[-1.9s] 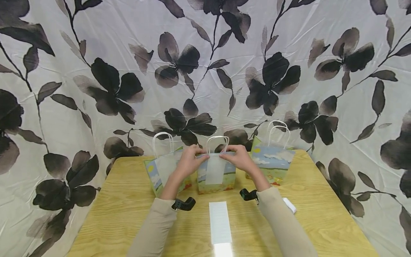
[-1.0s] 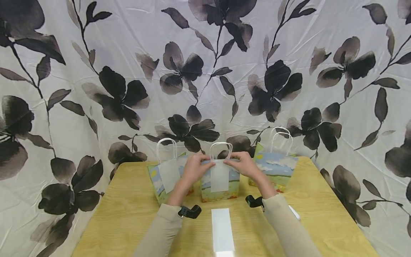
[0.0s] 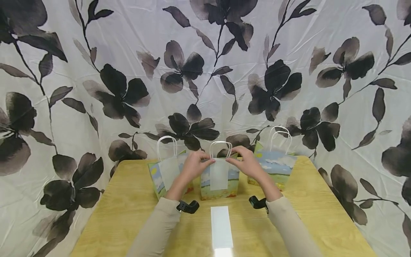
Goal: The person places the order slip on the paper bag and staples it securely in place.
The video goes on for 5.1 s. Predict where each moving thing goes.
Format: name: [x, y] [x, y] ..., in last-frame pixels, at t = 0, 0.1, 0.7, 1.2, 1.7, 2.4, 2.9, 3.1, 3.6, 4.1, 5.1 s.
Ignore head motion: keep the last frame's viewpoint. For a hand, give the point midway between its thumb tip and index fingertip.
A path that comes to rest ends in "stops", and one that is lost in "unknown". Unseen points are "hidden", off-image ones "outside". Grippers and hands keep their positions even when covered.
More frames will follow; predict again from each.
small white stapler: [291, 211] [291, 211] [291, 211] [291, 211] [289, 209] [288, 207] [281, 189] [278, 183] [261, 173] [250, 163] [226, 155]
right hand: [221, 155] [227, 155] [265, 176] [278, 196] [277, 206] [275, 202] [269, 182] [264, 175] [248, 168] [239, 162] [213, 157]

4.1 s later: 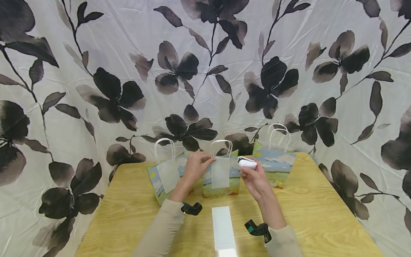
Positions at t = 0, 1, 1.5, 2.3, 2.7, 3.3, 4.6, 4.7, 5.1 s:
small white stapler: [247, 163] [223, 155] [220, 154] [220, 156] [219, 156] [220, 156] [220, 155] [222, 154] [242, 155]
right hand: [238, 162] [211, 157] [211, 157] [211, 160] [211, 160] [210, 160] [210, 158] [212, 156] [230, 153]

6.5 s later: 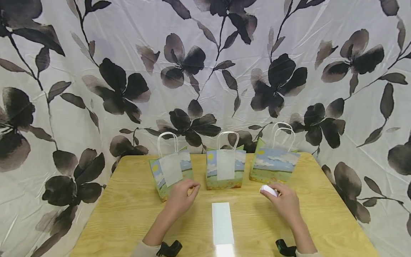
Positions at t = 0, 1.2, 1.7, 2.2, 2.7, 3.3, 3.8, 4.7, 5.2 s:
small white stapler: [269, 191] [292, 211] stops
white paper order slip: [222, 223] [222, 223] [222, 223] [222, 223] [222, 223] [223, 223] [224, 220] [231, 208] [258, 191]
left hand: [195, 186] [186, 221] [192, 219] [201, 209] [208, 206] [210, 207] [208, 206] [221, 191] [247, 178]
right hand: [257, 191] [280, 206] [280, 208] [279, 208] [274, 192] [271, 193] [269, 193] [271, 196] [280, 183]

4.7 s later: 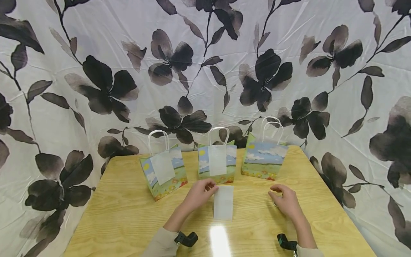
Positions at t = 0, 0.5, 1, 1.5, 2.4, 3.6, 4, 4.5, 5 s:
white paper order slip: [223, 202] [248, 184] [260, 167] [261, 161] [260, 164] [263, 165] [264, 166] stops
landscape-print paper bag with white handles: [264, 160] [264, 160] [264, 160] [264, 160] [265, 170] stops
left hand: [213, 186] [238, 173] [252, 158] [253, 152] [253, 151] [252, 148] [255, 149] stops
right hand: [262, 189] [270, 176] [282, 148] [274, 141] [272, 150] [266, 155] [266, 155] [266, 156] [271, 156]

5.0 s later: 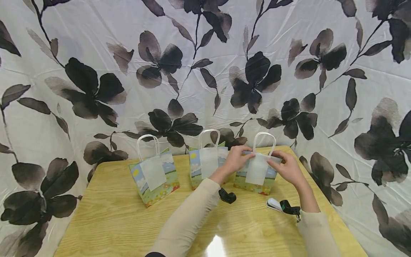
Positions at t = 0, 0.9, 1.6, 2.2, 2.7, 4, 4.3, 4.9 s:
small white stapler: [275, 205] [274, 204] [283, 188] [284, 175] [267, 156] [261, 153] stops
right hand: [262, 158] [265, 203] [272, 182] [269, 172] [255, 155] [252, 155] stops

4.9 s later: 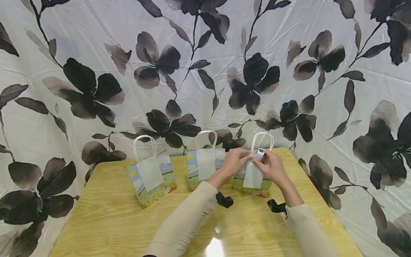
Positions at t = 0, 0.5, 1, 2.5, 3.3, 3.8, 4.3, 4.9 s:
small white stapler: [259, 155] [259, 154] [259, 151] [262, 153] [286, 183] [293, 197] [294, 204] [294, 209]
left hand: [246, 154] [246, 154] [246, 153] [245, 153] [246, 154] [244, 151] [231, 195] [202, 218]
right hand: [249, 158] [249, 159] [248, 157] [249, 156] [274, 180] [284, 193] [285, 201] [285, 206]

